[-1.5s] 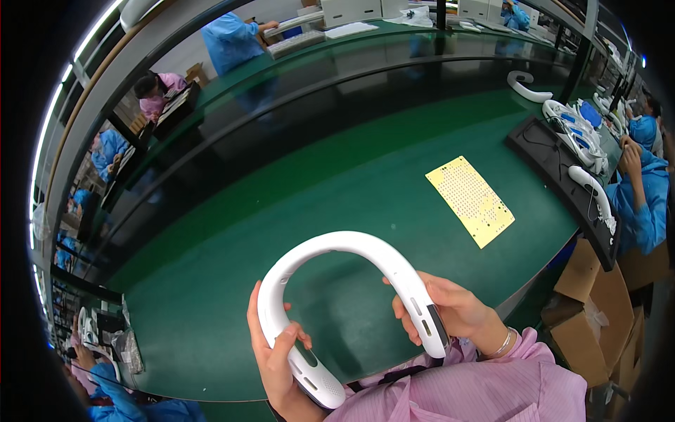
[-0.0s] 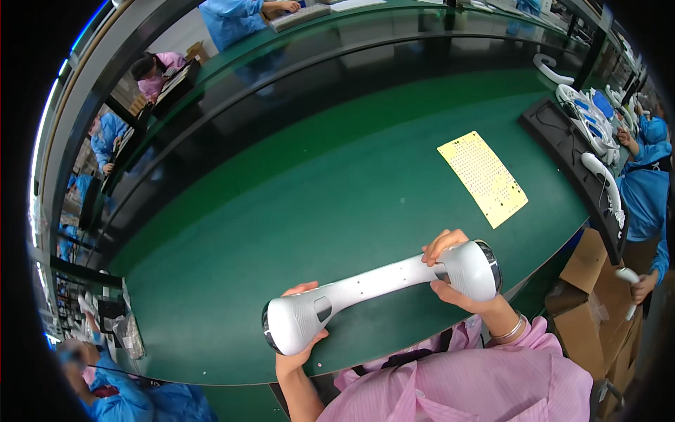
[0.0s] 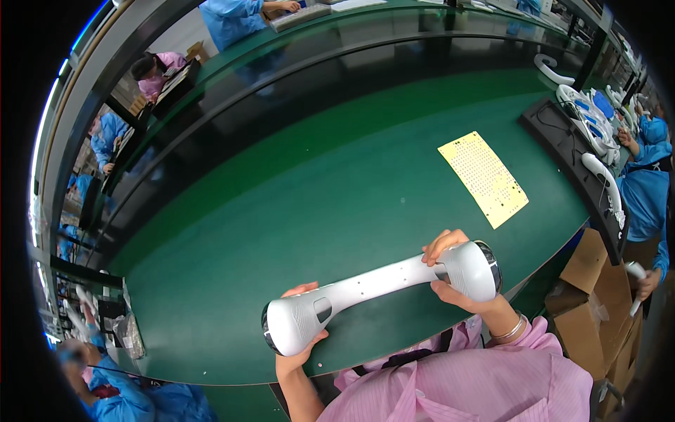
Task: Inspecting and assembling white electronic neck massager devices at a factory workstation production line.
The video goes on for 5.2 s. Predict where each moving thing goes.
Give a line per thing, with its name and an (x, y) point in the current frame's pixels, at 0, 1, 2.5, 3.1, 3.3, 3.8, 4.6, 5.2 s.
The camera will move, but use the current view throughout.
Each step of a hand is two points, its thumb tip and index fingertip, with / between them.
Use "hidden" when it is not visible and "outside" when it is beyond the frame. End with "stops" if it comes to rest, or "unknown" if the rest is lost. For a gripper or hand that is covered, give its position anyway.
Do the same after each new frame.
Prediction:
white U-shaped neck massager: (374, 282) (353, 361) (394, 24) stops
left hand: (336, 336)/(301, 288) (276, 286)/(311, 265) unknown
right hand: (430, 288)/(433, 257) (419, 237)/(405, 229) (341, 206)/(330, 184) stops

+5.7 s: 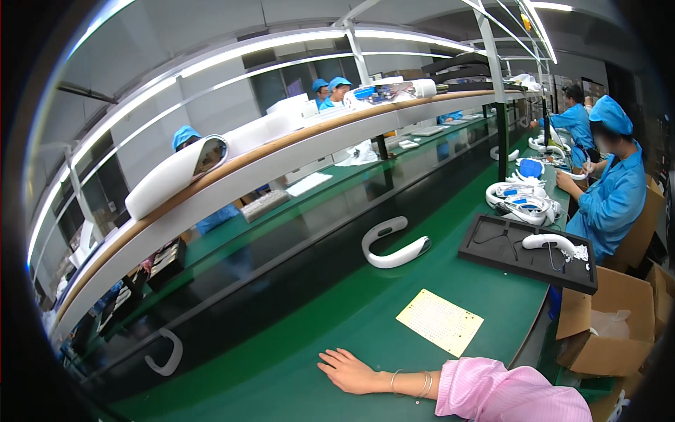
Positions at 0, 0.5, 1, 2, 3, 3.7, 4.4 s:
white U-shaped neck massager: (176, 357) (176, 357) (176, 357) (176, 357) (224, 339) (317, 379) (362, 382)
right hand: (333, 378)/(321, 363) (334, 376)/(323, 362) (334, 377)/(322, 363) (334, 375)/(323, 363) (331, 380)/(324, 365) (348, 386)/(340, 364) (398, 399)/(378, 390)

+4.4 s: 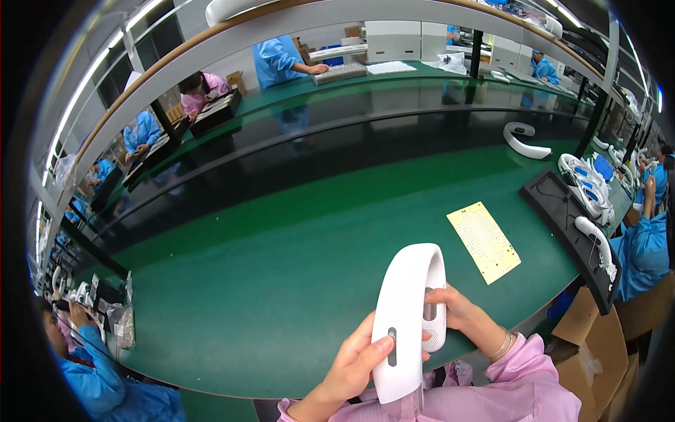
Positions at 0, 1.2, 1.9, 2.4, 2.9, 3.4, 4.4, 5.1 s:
white U-shaped neck massager: (418, 255) (410, 247) (418, 241) (388, 248) (331, 259) (348, 249) (389, 335) (356, 242)
left hand: (389, 338)/(404, 310) (408, 318)/(408, 292) (404, 326)/(403, 297) (312, 301)/(301, 275) (318, 283)/(320, 274) (339, 287)/(346, 280) (286, 317)/(324, 306) (329, 293)/(348, 291)
right hand: (423, 298)/(405, 281) (401, 290)/(389, 288) (399, 289)/(392, 288) (424, 296)/(420, 262) (409, 340)/(378, 288) (387, 329)/(378, 267) (444, 265)/(426, 266) (394, 206)/(390, 209)

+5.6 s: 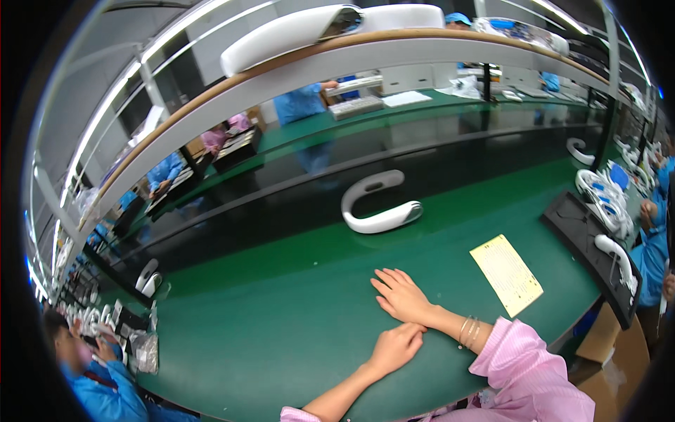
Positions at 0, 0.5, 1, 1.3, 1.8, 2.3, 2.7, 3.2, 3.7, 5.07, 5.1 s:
left hand: (420, 334)/(423, 329) (422, 336)/(426, 329) (421, 335)/(426, 330) (422, 334)/(426, 329) (422, 333)/(425, 328) (423, 332)/(426, 329) (424, 332)/(426, 329) (423, 333)/(425, 330) (424, 333)/(425, 330) (225, 284)/(210, 279) (220, 284)/(203, 279)

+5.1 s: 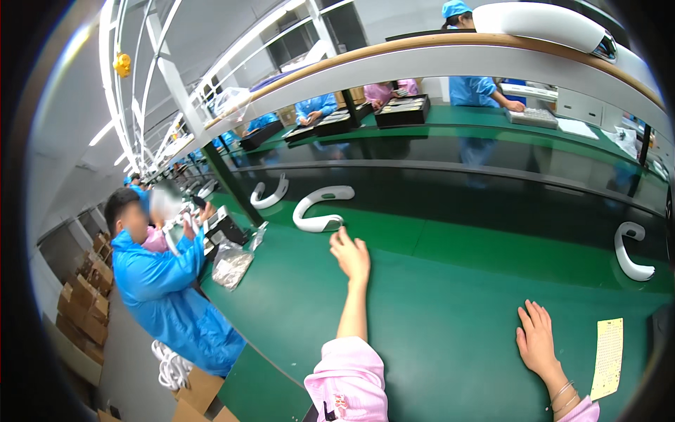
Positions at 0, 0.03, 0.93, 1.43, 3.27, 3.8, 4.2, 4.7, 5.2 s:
white U-shaped neck massager: (298, 212) (298, 212) (372, 204) (621, 345) (575, 344) (577, 345) (579, 342) (585, 355) (564, 353)
left hand: (362, 241)/(348, 229) (355, 238)/(339, 225) (353, 243)/(347, 238) (510, 378)/(522, 361) (464, 360)/(488, 366) (452, 360)/(477, 363) (487, 366)/(523, 369) (518, 390)/(549, 379) (490, 365)/(482, 340)
right hand: (522, 332)/(524, 310) (522, 332)/(524, 311) (514, 330)/(519, 312) (545, 373)/(543, 354) (575, 391)/(558, 379) (576, 396)/(554, 385) (563, 382)/(544, 380) (549, 383)/(528, 381) (563, 408)/(572, 372)

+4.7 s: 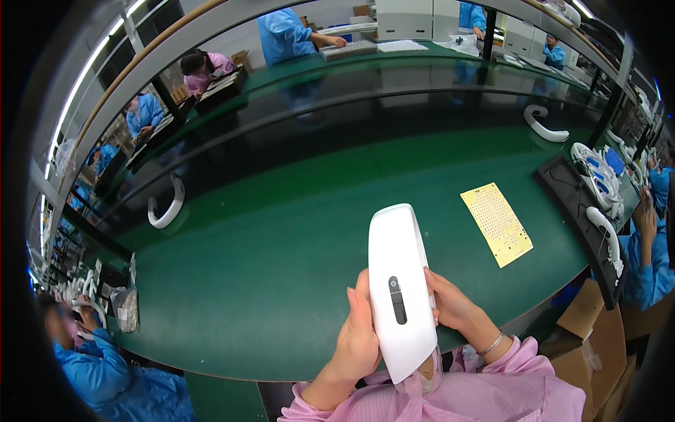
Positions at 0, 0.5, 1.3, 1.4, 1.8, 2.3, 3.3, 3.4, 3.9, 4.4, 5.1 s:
white U-shaped neck massager: (393, 219) (367, 229) (419, 265) (420, 273) (410, 278) (385, 333) (325, 109) stops
white U-shaped neck massager: (173, 211) (173, 211) (173, 211) (173, 211) (173, 211) (173, 211) (173, 211) (220, 148) outside (277, 259) (385, 227)
left hand: (342, 286)/(394, 263) (337, 275)/(318, 257) (345, 326)/(360, 293) (364, 348)/(356, 301) (356, 319)/(338, 284) (287, 271)/(330, 277) (226, 208)/(209, 196) (228, 204)/(211, 193) (210, 198)/(214, 204) (251, 237)/(284, 235) (320, 305)/(350, 279)
right hand: (426, 268)/(403, 275) (448, 286)/(435, 247) (444, 267)/(456, 242) (447, 272)/(460, 242) (438, 270)/(444, 234) (422, 238)/(412, 249) (345, 232)/(345, 208) (345, 233)/(346, 209) (350, 215)/(350, 196) (389, 297)/(357, 282) (446, 298)/(431, 283)

